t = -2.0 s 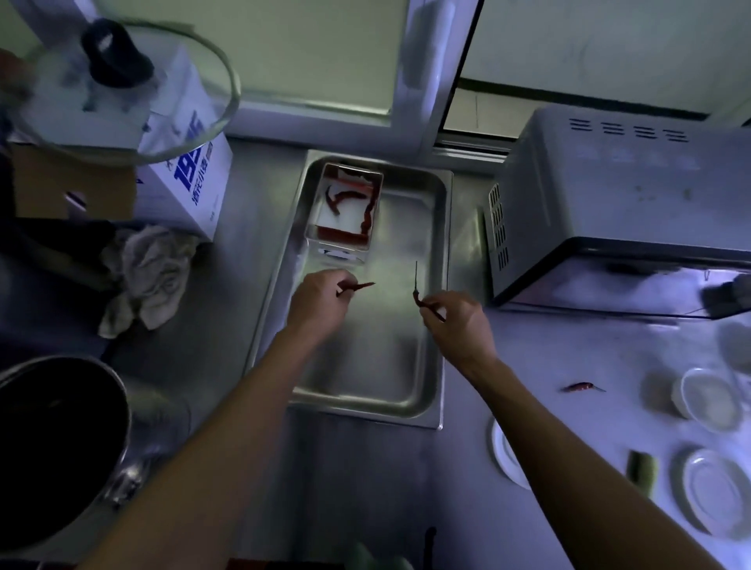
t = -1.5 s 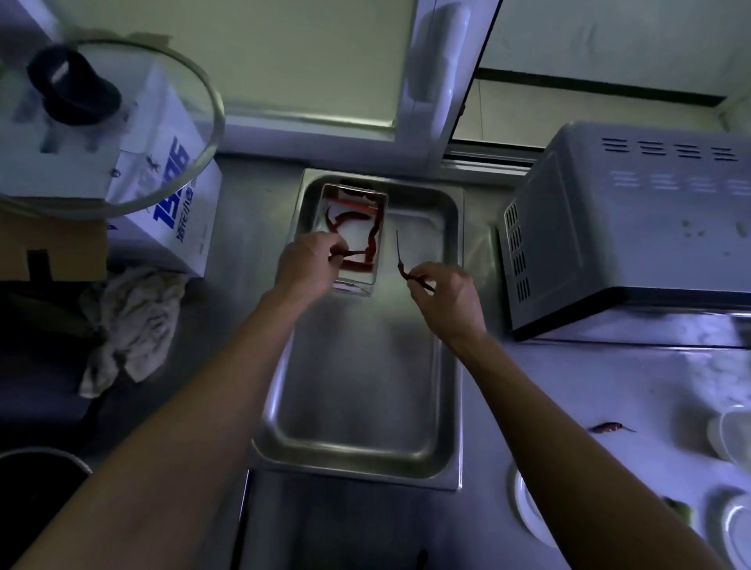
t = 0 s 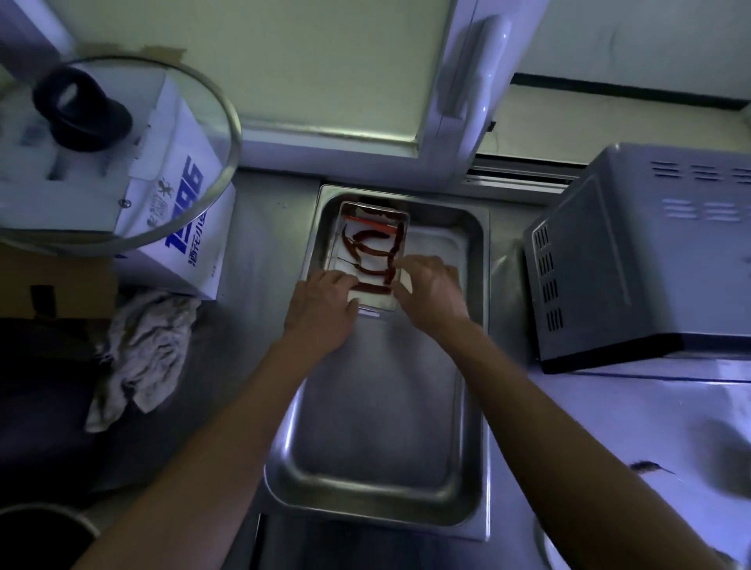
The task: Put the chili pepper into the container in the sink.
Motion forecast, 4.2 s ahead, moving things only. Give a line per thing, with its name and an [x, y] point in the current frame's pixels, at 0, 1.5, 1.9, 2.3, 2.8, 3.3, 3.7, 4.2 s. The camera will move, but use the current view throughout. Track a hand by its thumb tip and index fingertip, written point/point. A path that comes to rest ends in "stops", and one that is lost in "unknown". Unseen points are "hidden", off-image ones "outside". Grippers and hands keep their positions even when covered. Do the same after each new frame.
red chili pepper: [644, 468] [644, 468] [644, 468] [647, 470] [627, 459] [698, 458] outside outside
left hand: [354, 299]/[353, 281] outside outside [679, 505]/[671, 485] [662, 477]/[657, 476] [747, 482]/[746, 479] outside outside
right hand: [399, 281]/[396, 267] outside outside outside/[737, 546] outside outside outside outside

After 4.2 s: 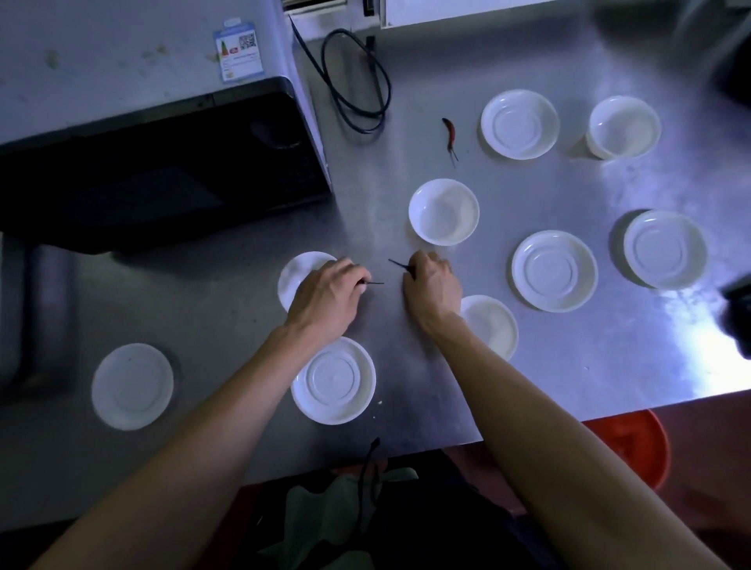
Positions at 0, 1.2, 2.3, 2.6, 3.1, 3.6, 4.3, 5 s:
red chili pepper: [360, 282] [49, 470] outside outside outside outside outside outside
red chili pepper: [412, 270] [125, 411] outside outside outside outside outside outside
left hand: [359, 283]/[364, 283] [46, 473]/[57, 465] outside outside outside outside outside outside
right hand: [416, 274]/[416, 272] [123, 426]/[114, 421] outside outside outside outside outside outside

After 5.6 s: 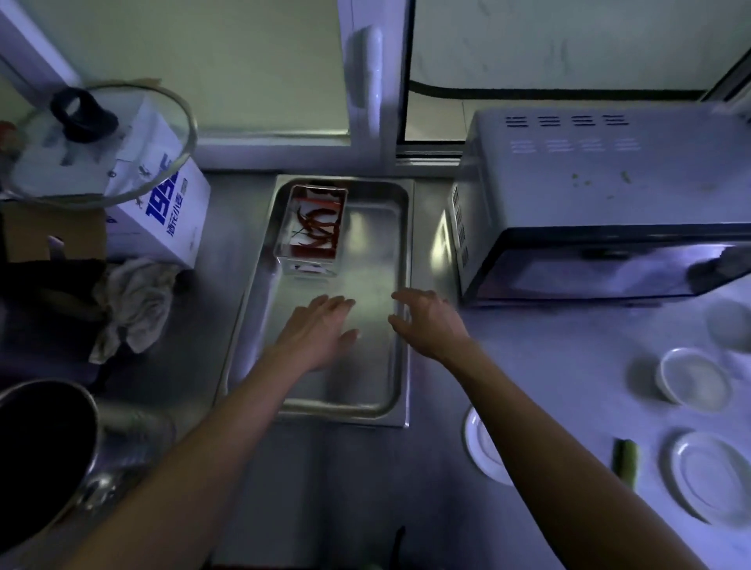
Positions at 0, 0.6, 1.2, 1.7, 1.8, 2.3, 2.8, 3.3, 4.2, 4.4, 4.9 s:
left hand: [358, 330]/[350, 299] [457, 407]/[454, 368] [665, 547]/[657, 490] outside outside outside outside outside outside outside outside
right hand: [391, 317]/[393, 294] [510, 429]/[508, 399] outside outside outside outside outside outside outside outside outside

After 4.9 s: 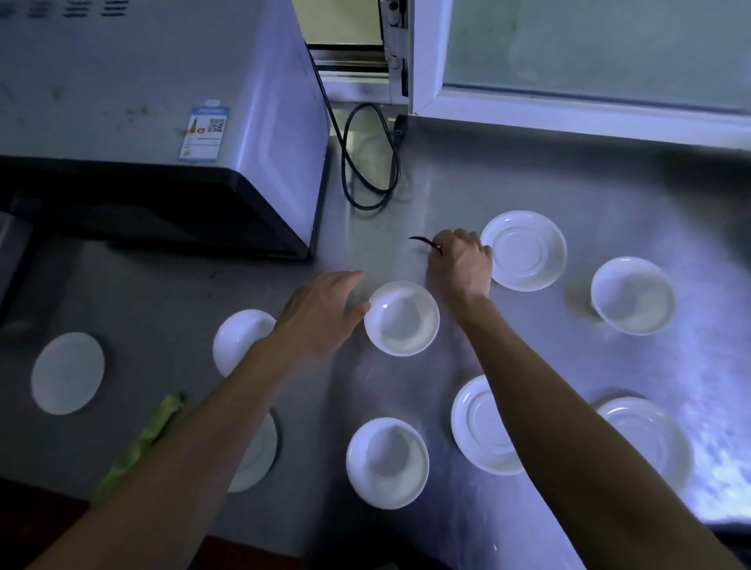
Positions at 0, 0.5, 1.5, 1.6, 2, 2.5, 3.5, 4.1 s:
curved red chili pepper: [431, 243] [311, 290] outside outside outside outside outside outside
left hand: [365, 300]/[359, 270] [259, 355]/[255, 315] outside outside outside outside outside outside
right hand: [448, 254]/[441, 251] [316, 298]/[315, 290] outside outside outside outside outside outside

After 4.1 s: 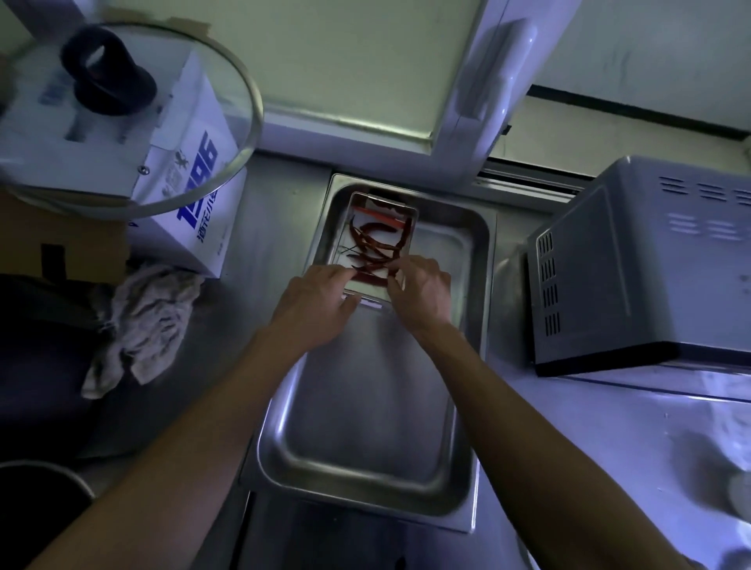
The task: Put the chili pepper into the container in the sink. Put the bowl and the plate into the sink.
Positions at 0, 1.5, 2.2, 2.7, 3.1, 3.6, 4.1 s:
small white bowl: [742, 494] [742, 494] [742, 494] [750, 490] [724, 479] outside outside
left hand: [355, 296]/[352, 268] outside outside outside outside outside outside
right hand: [399, 279]/[394, 269] outside outside outside outside outside outside

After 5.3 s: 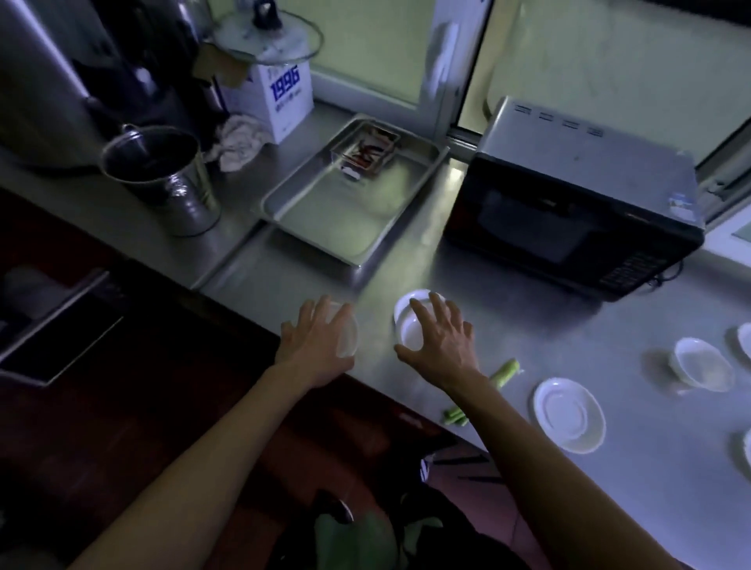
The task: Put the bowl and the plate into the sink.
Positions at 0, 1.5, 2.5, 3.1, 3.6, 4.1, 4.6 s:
small white bowl: [333, 330] [318, 190] [334, 177] [322, 163] hidden hidden hidden
small white bowl: [422, 328] [377, 204] [367, 192] [339, 172] [327, 175] stops
left hand: [355, 357]/[348, 301] [330, 208]/[332, 173] [344, 193]/[346, 167] [305, 166]/[306, 150] [291, 167]/[291, 160] stops
right hand: [396, 348]/[414, 300] [352, 209]/[373, 184] [343, 195]/[366, 176] [318, 177]/[337, 156] [309, 181]/[323, 160] [308, 189]/[324, 170] [312, 178]/[329, 169]

